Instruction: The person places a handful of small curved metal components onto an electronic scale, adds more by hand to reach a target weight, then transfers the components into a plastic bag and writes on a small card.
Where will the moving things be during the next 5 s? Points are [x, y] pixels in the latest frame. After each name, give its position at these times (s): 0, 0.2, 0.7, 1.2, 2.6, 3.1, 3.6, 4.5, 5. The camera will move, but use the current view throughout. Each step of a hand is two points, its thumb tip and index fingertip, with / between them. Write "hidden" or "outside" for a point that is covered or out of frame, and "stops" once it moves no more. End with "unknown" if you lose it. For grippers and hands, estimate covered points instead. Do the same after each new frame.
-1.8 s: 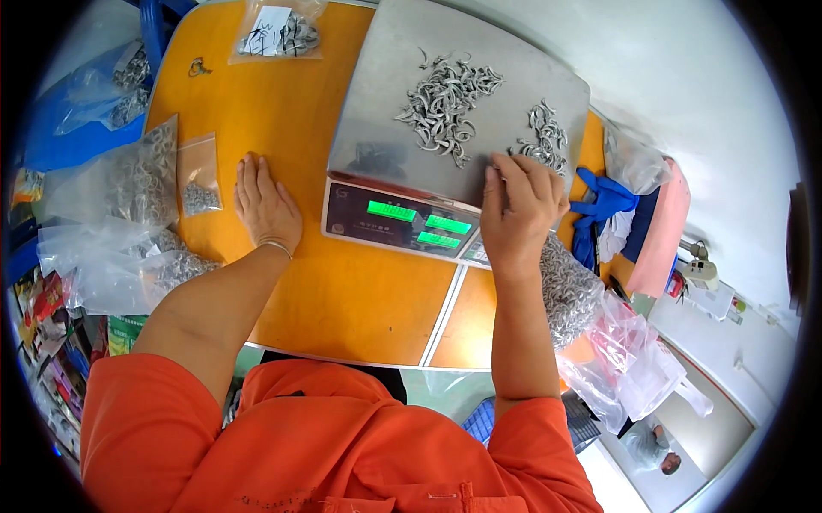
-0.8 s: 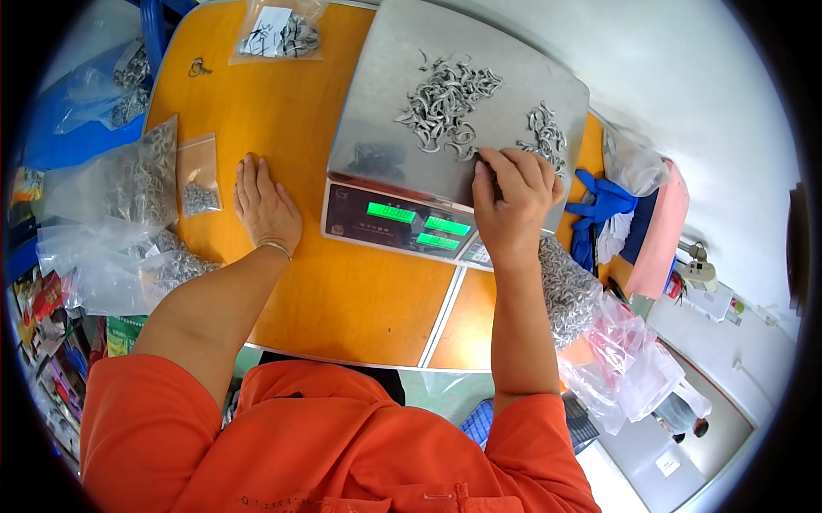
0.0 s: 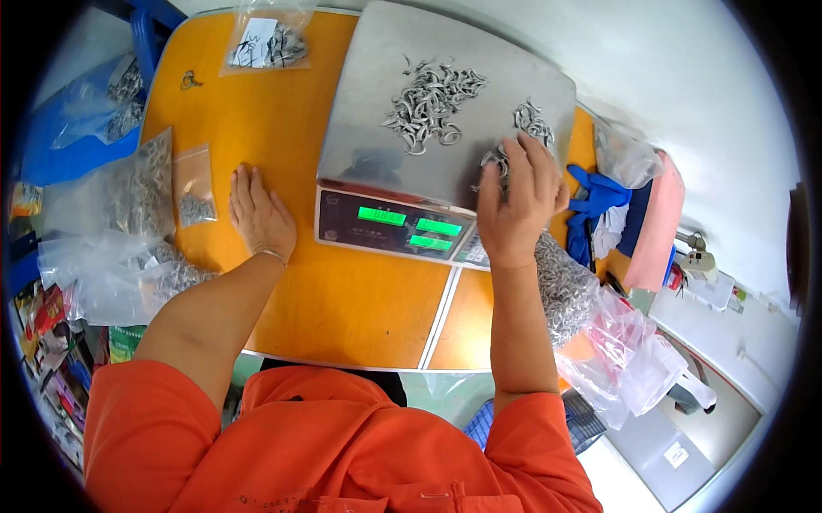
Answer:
larger heap of curved metal pieces: [430, 100] [430, 100] [430, 100] [429, 104] [372, 40] [373, 79] [427, 97] [339, 147] [327, 279]
smaller heap of curved metal pieces: [530, 127] [514, 140] [528, 131] [536, 141] [536, 141] [536, 141] [536, 141] [536, 141] [504, 107]
left hand: [271, 191]/[253, 164] [271, 191]/[253, 165] [270, 189]/[252, 164] [357, 72]/[364, 40] [368, 5]/outside [365, 44]/[385, 39] [410, 57]/[438, 50] [334, 95]/[342, 91] [331, 227]/[342, 234]
right hand: [481, 164]/[503, 141] [471, 153]/[517, 117] [517, 110]/[521, 96] [404, 133]/[475, 82] [391, 116]/[422, 61] [521, 45]/[519, 67] [516, 35]/[497, 65] [497, 325]/[499, 315] [489, 103]/[517, 82]

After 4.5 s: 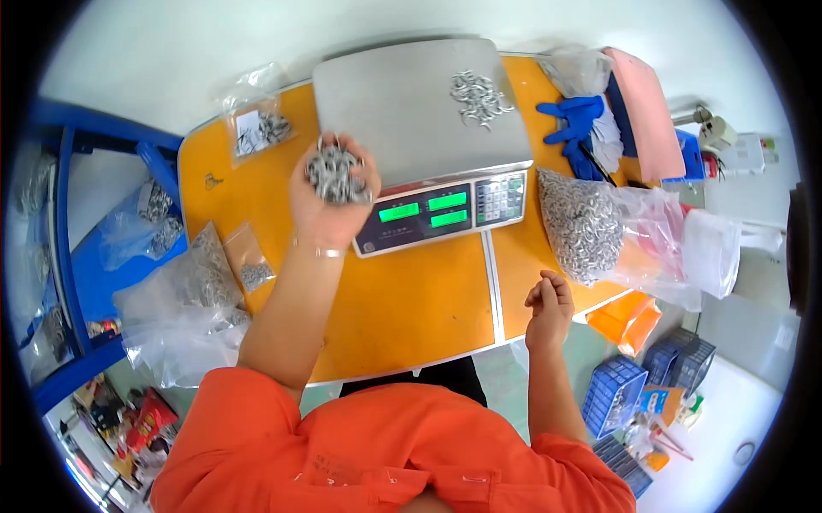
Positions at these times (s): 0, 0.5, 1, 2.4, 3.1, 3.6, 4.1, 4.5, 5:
larger heap of curved metal pieces: [335, 173] [364, 272] [387, 298] hidden [410, 326] [407, 323] [408, 321] stops
smaller heap of curved metal pieces: [478, 97] [444, 90] [422, 111] stops
left hand: [316, 141]/[319, 136] [356, 233]/[363, 232] [380, 264]/[388, 263] unknown
right hand: [541, 270]/[539, 260] [434, 94]/[445, 67] [535, 185]/[546, 169] [483, 209]/[515, 180] [519, 172]/[513, 163] [520, 173]/[511, 166] [523, 172]/[510, 167] [517, 175]/[510, 166] [509, 173]/[507, 165]

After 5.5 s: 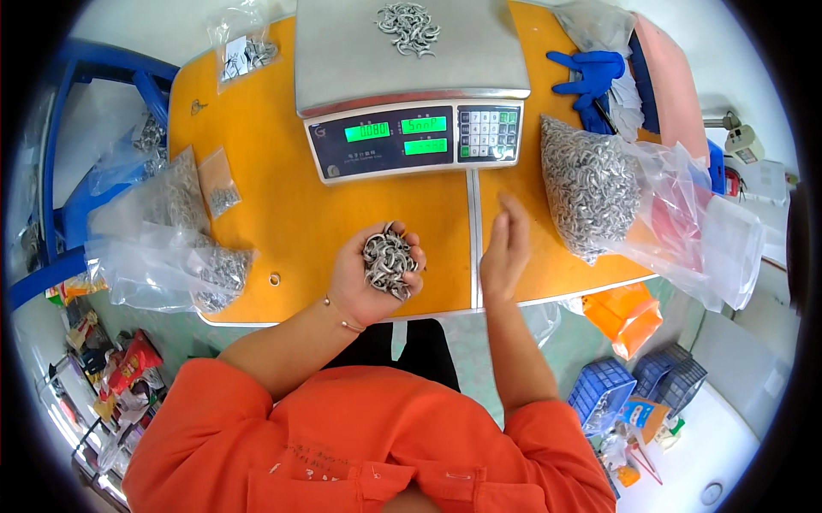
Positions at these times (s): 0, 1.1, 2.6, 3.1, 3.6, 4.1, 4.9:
larger heap of curved metal pieces: [388, 262] hidden [456, 271] [412, 252] [381, 233] [359, 256] [471, 365]
left hand: [383, 223]/[394, 223] [457, 271]/[489, 284] [456, 221]/[472, 224] [407, 204]/[423, 204] [377, 191]/[386, 188] [361, 218]/[370, 216] [482, 338]/[490, 344]
right hand: [496, 213]/[502, 193] [433, 319]/[433, 312] [481, 284]/[479, 258] [435, 249]/[428, 238] [443, 97]/[445, 97] [551, 207]/[548, 197] [522, 360]/[522, 356]

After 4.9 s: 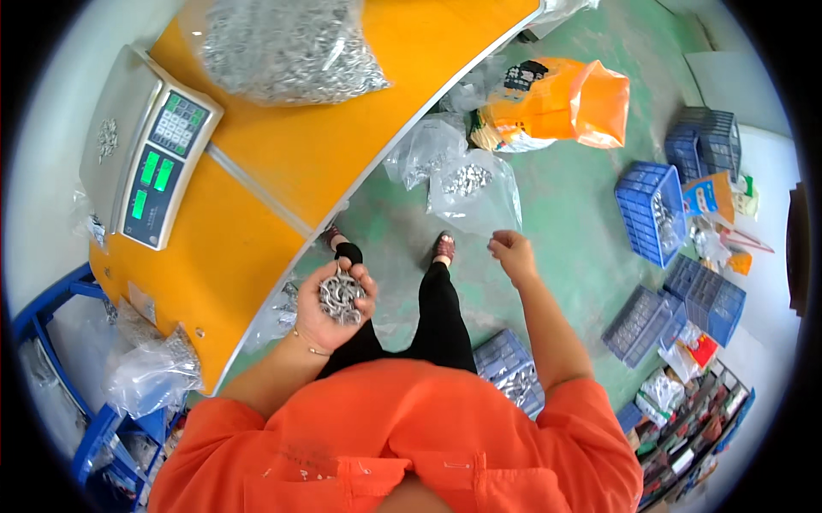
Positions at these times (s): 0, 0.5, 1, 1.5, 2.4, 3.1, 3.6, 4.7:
larger heap of curved metal pieces: [340, 296] [355, 298] [346, 319] [299, 396] [195, 448] [160, 384] hidden hidden
smaller heap of curved metal pieces: [107, 137] [107, 137] [107, 137] [107, 137] [107, 137] [107, 137] [107, 137] [115, 119]
large clear bag of metal pieces: [473, 190] [451, 201] [438, 199] [413, 380] [163, 385] [164, 420] [166, 346] [115, 361]
left hand: [332, 260]/[341, 261] [341, 278]/[346, 277] [327, 298]/[332, 296] [272, 373]/[273, 374] [178, 437]/[173, 437] [129, 362]/[131, 351] [164, 343]/[182, 326] [94, 403]/[98, 375]
right hand: [491, 236]/[492, 232] [437, 161]/[445, 159] [480, 188]/[474, 192] [599, 362]/[542, 356] [172, 411]/[165, 387] [100, 385]/[106, 380] [61, 279]/[69, 281] [108, 127]/[108, 122]

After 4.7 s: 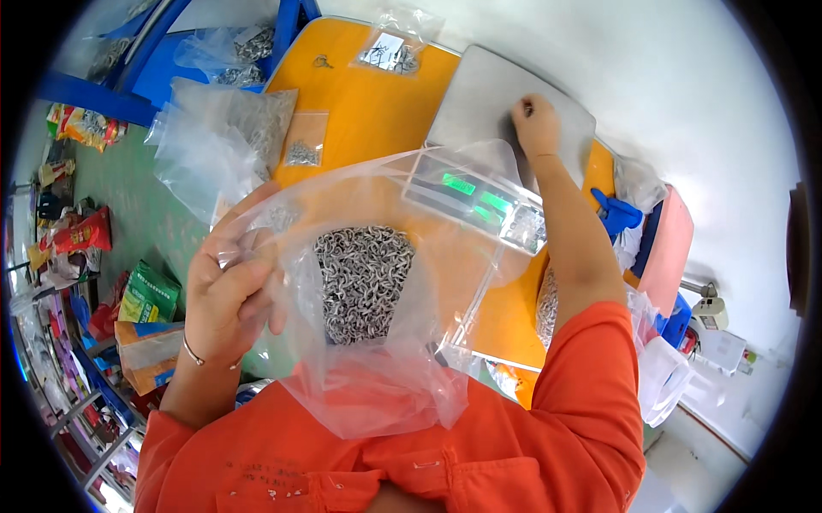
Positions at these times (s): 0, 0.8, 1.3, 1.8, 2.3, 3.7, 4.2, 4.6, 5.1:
large clear bag of metal pieces: [366, 282] [364, 283] [369, 277] [365, 281] [385, 274] [483, 151] [514, 106] [497, 124] [482, 106]
plump clear bag of shiny metal parts: [548, 305] [548, 305] [548, 305] [548, 305] [548, 305] [548, 305] [548, 305] [548, 305] [576, 294]
left hand: [266, 244]/[272, 187] [255, 241]/[281, 182] [257, 231]/[286, 173] [258, 235]/[284, 178] [215, 210]/[250, 182] outside outside/[533, 1] [517, 30]/[511, 33] outside
right hand: [520, 100]/[524, 99] [560, 119]/[564, 113] [535, 127]/[543, 126] [466, 145]/[459, 137] [536, 148]/[544, 138] [698, 175]/[665, 189] [647, 86]/[626, 108] [622, 99]/[604, 111] [577, 323]/[577, 322]

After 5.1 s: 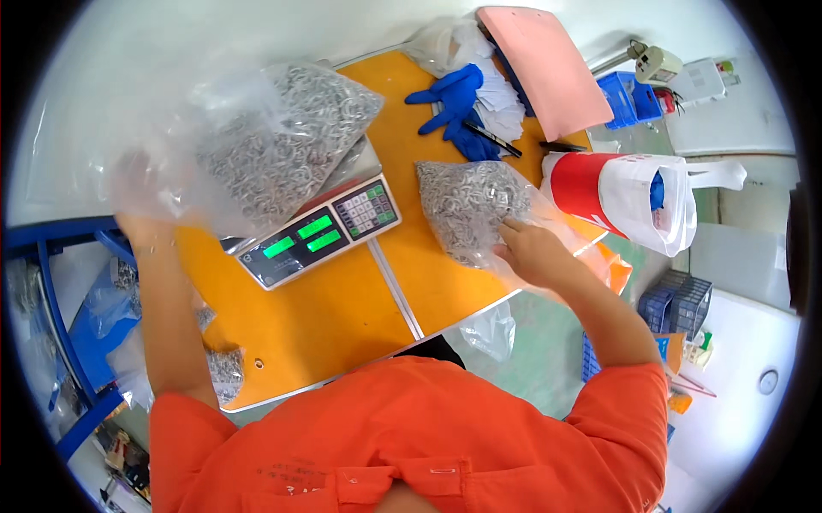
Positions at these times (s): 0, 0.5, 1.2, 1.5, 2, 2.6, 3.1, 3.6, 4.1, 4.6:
white and grey printed card: hidden hidden hidden hidden [457, 189] [428, 244] [393, 267] [428, 275] [377, 324] [332, 318]
white card with yellow mark: hidden hidden hidden hidden hidden [510, 110] [494, 90] stops
slim black pen: hidden hidden [525, 185] [525, 185] [525, 185] [525, 185] [525, 185] [520, 166] [514, 148] [510, 360]
left hand: [125, 167]/[133, 153] [196, 317]/[189, 307] [303, 299]/[305, 291] [318, 296]/[317, 289] [443, 209]/[430, 175] [408, 237]/[405, 225] [374, 259]/[368, 259] [403, 272]/[401, 271] [358, 329]/[357, 324] [319, 323]/[320, 320]
right hand: [499, 234]/[505, 227] [490, 139]/[492, 141] [481, 77]/[480, 76] [484, 78]/[483, 80] [491, 166]/[485, 158] [509, 102]/[511, 107] [506, 211]/[519, 184] [520, 177]/[518, 180] [530, 165]/[533, 164] [464, 330]/[459, 321]

